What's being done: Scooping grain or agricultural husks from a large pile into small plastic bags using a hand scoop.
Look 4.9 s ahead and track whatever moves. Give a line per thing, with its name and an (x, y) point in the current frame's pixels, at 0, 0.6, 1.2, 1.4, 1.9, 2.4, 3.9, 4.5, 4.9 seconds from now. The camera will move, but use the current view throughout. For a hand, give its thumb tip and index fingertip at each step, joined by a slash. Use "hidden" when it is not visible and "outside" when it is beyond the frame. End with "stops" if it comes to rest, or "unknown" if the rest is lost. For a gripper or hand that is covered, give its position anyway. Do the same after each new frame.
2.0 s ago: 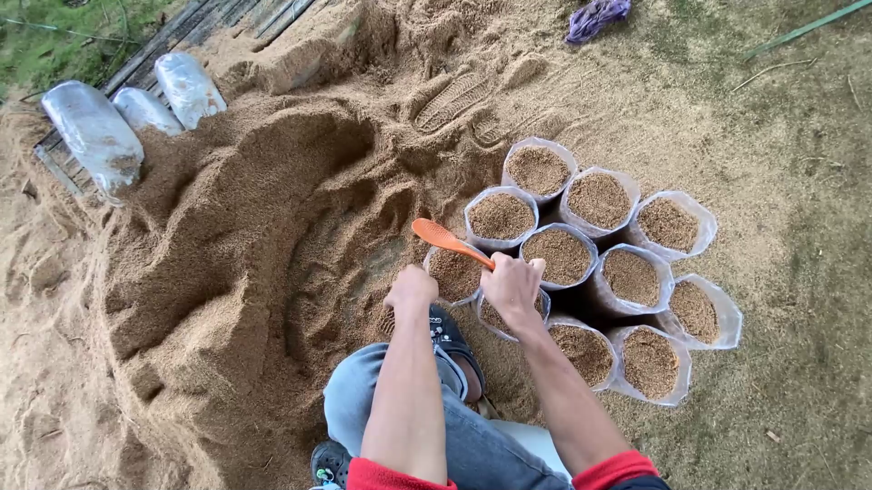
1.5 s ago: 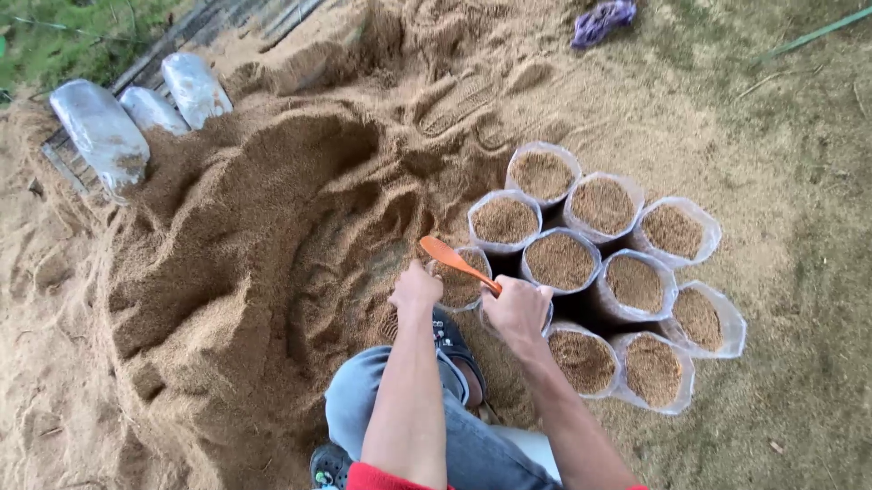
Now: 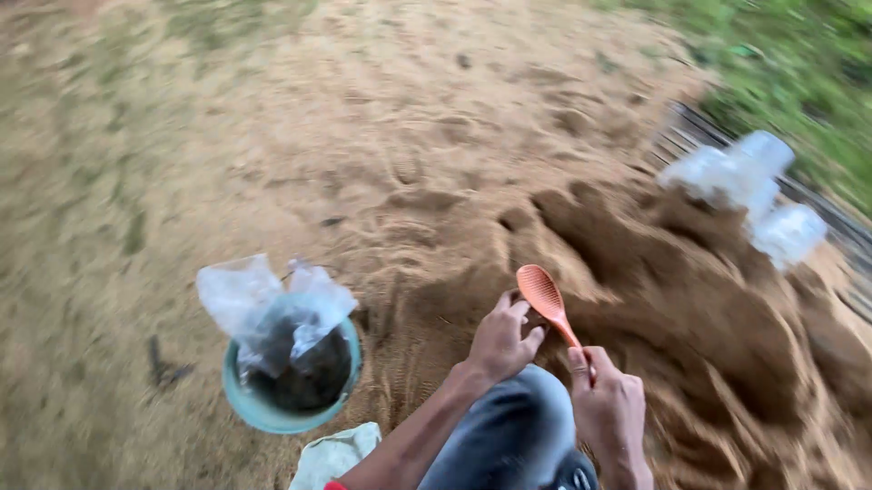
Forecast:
orange plastic scoop: (552, 309) (401, 295) (384, 271) (390, 266) (431, 274) (437, 277) (697, 282) (770, 301) (698, 284)
clear plastic bag: (316, 308) (316, 308) (316, 308) (316, 308) (316, 308) (336, 283) (764, 277) (774, 262) (758, 265)
left hand: (542, 330)/(538, 306) (370, 303)/(358, 286) (371, 301)/(351, 277) (371, 295)/(349, 261) (376, 291)/(365, 263) (377, 291)/(359, 280) (685, 309)/(670, 306) (649, 282)/(646, 288) (655, 327)/(663, 328)
right hand: (574, 354)/(575, 365) (419, 313)/(423, 311) (406, 296)/(406, 293) (413, 295)/(411, 294) (450, 304)/(445, 303) (456, 306)/(451, 303) (684, 306)/(681, 331) (733, 312)/(715, 333) (670, 299)/(669, 300)

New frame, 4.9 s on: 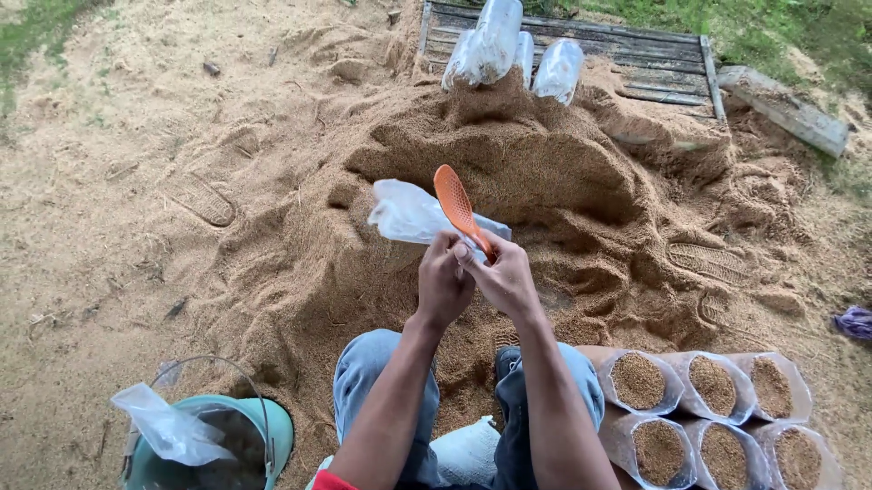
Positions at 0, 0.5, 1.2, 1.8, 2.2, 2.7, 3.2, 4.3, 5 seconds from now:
orange plastic scoop: (462, 215) (476, 204) (416, 235) (374, 248) (364, 240) (411, 230) (436, 232) (394, 234) (368, 211)
clear plastic bag: (425, 219) (425, 220) (432, 224) (468, 214) (446, 206) (485, 244) (502, 247) (482, 259) (460, 233)
left hand: (467, 263)/(471, 260) (468, 245)/(466, 257) (441, 232)/(444, 243) (396, 229)/(410, 240) (370, 228)/(385, 237) (453, 233)/(436, 237) (470, 255)/(455, 253) (426, 213)/(425, 222) (390, 207)/(395, 212)
right hand: (448, 243)/(455, 241) (467, 235)/(450, 232) (450, 274)/(437, 226) (465, 236)/(474, 218) (526, 201)/(493, 196) (499, 250)/(470, 218) (512, 245)/(473, 222) (468, 234)/(453, 220) (469, 251)/(456, 232)

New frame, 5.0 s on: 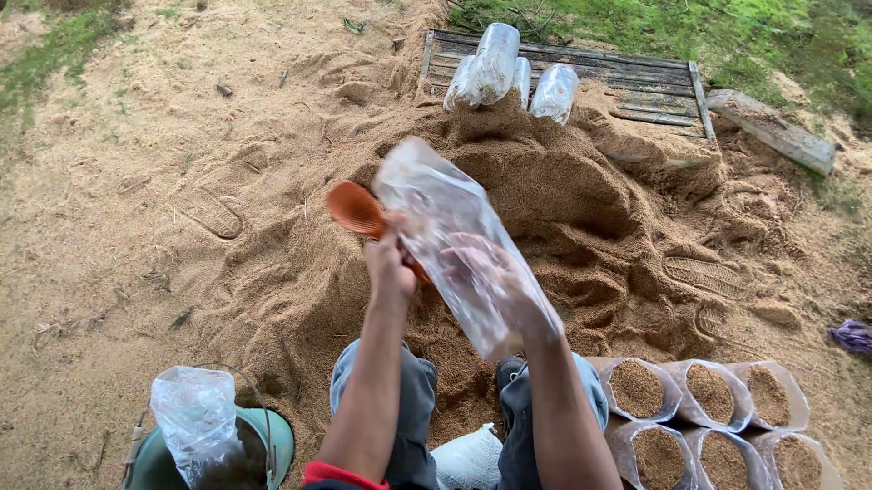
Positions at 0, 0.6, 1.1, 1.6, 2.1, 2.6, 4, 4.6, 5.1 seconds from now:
orange plastic scoop: (372, 223) (367, 211) (399, 219) (433, 198) (552, 172) (575, 161) (604, 197) (558, 203) (480, 276)
clear plastic bag: (461, 242) (420, 193) (452, 196) (453, 191) (416, 209) (393, 207) (554, 287) (460, 257) (382, 272)
left hand: (394, 219)/(398, 224) (400, 210)/(400, 216) (421, 211)/(417, 216) (426, 206)/(414, 195) (370, 202)/(368, 197) (366, 213)/(368, 210) (544, 311)/(544, 292) (431, 246)/(456, 237) (348, 272)/(363, 260)
right hand: (469, 260)/(456, 242) (443, 269)/(442, 252) (443, 285)/(431, 266) (467, 261)/(458, 258) (527, 226)/(530, 233) (562, 222)/(542, 219) (592, 289)/(595, 266) (572, 255)/(565, 268) (505, 306)/(498, 304)

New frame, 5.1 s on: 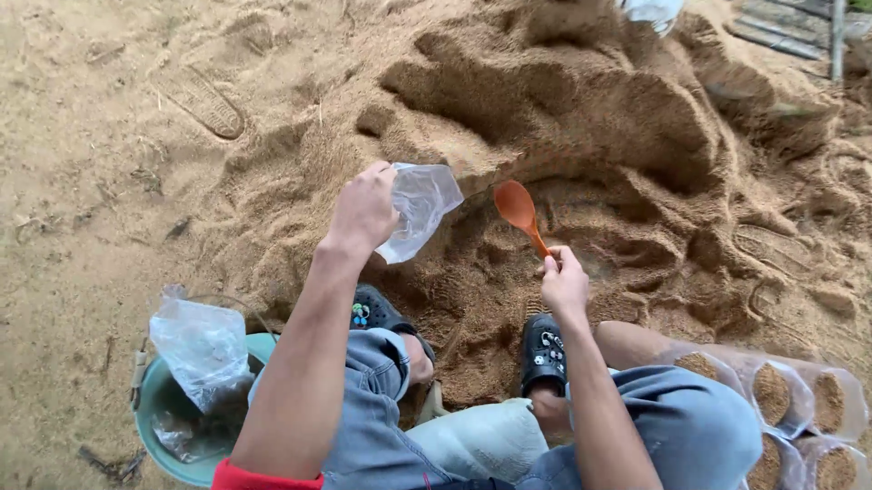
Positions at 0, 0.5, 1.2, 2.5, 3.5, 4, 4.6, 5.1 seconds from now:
orange plastic scoop: (526, 220) (503, 266) (502, 215) (591, 178) (572, 201) (544, 177) (580, 144) (581, 201)
clear plastic bag: (417, 208) (377, 227) (408, 220) (510, 230) (503, 188) (508, 195) (506, 180) (506, 185)
left hand: (376, 204)/(395, 189) (337, 231)/(359, 227) (380, 220)/(387, 216) (486, 232)/(510, 215) (485, 201)/(489, 163) (479, 203)/(496, 163) (485, 191)/(492, 152) (477, 195)/(487, 156)
right hand: (550, 260)/(542, 255) (514, 293)/(512, 288) (520, 226)/(524, 240) (619, 207)/(612, 195) (570, 231)/(569, 227) (562, 191)/(556, 200) (596, 184)/(595, 168) (583, 242)/(582, 223)

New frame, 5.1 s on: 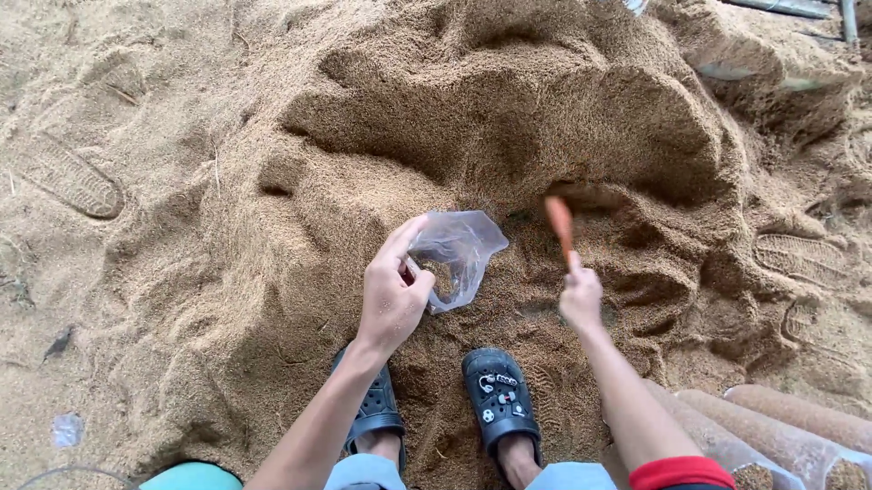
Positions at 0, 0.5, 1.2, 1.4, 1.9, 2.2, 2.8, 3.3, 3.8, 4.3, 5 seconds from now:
orange plastic scoop: (563, 229) (531, 238) (527, 204) (526, 217) (646, 218) (583, 215) (556, 227) (544, 204) (590, 185) (547, 235) (503, 236)
left hand: (418, 278)/(425, 220) (418, 278)/(427, 220) (419, 275)/(425, 220) (418, 276)/(421, 219) (408, 278)/(414, 219) (409, 280)/(417, 222) (410, 279)/(419, 220) (415, 281)/(421, 223) (415, 286)/(414, 226) (416, 291)/(410, 230) (414, 283)/(408, 223)
right hand: (572, 279)/(568, 254) (533, 277)/(523, 274) (550, 229)/(539, 249) (550, 242)/(544, 252) (624, 258)/(631, 242) (571, 255)/(575, 234) (559, 252)/(546, 248) (575, 223)/(559, 241) (603, 239)/(596, 218) (565, 278)/(551, 271) (527, 253)/(519, 269)

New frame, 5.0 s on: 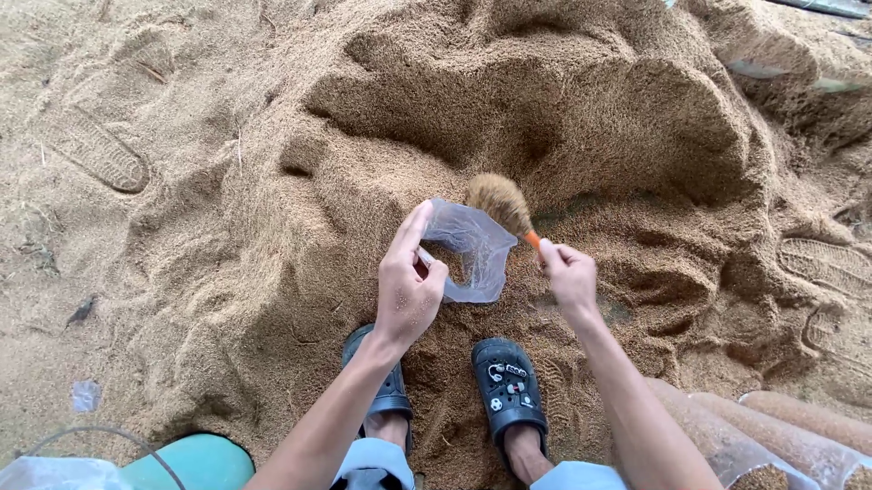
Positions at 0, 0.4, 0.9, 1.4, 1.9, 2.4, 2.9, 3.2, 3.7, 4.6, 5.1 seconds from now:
orange plastic scoop: (520, 226) (519, 224) (572, 205) (523, 230) (542, 197) (589, 184) (575, 205) (519, 229) (555, 211) (521, 210) (528, 210)
left hand: (432, 264)/(428, 205) (429, 267)/(424, 208) (425, 262)/(421, 202) (422, 260)/(421, 204) (427, 269)/(426, 211) (422, 262)/(415, 203) (426, 261)/(443, 233) (422, 264)/(441, 225) (423, 268)/(430, 214) (418, 258)/(416, 199) (420, 269)/(418, 210)
right hand: (544, 244)/(536, 261) (555, 242)/(551, 248) (561, 252)/(566, 234) (533, 252)/(523, 247) (577, 216)/(562, 230) (593, 233)/(588, 220) (578, 244)/(572, 239) (535, 248)/(519, 249) (594, 233)/(578, 243) (543, 244)/(529, 241) (559, 232)/(543, 233)

